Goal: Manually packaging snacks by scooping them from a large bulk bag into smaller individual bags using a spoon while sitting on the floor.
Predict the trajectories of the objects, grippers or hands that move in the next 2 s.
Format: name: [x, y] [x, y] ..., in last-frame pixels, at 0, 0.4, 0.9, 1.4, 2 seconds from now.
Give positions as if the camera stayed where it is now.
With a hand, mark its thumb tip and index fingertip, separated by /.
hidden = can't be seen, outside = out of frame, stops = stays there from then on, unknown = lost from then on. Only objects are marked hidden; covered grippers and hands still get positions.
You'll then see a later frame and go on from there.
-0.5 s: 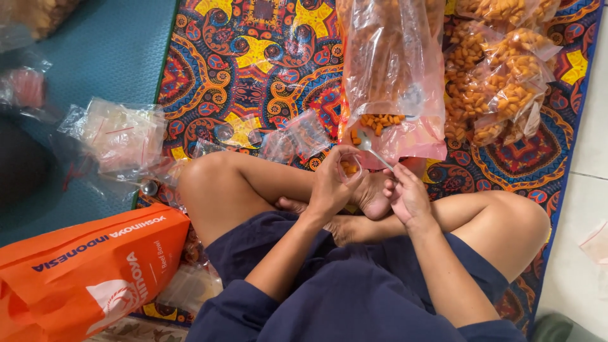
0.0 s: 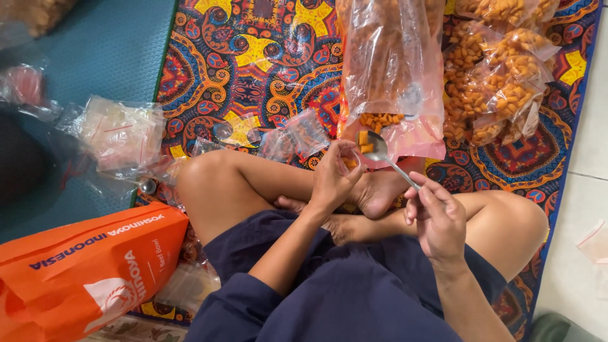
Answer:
metal spoon: [391, 164] [398, 153] [381, 134] [377, 142] [399, 158]
spoonful of orange snacks: hidden hidden hidden [364, 125] [374, 137]
right hand: [424, 189]/[415, 173] [412, 184]/[408, 166] [386, 152]/[383, 140] [389, 152]/[385, 143] [430, 182]/[421, 165]

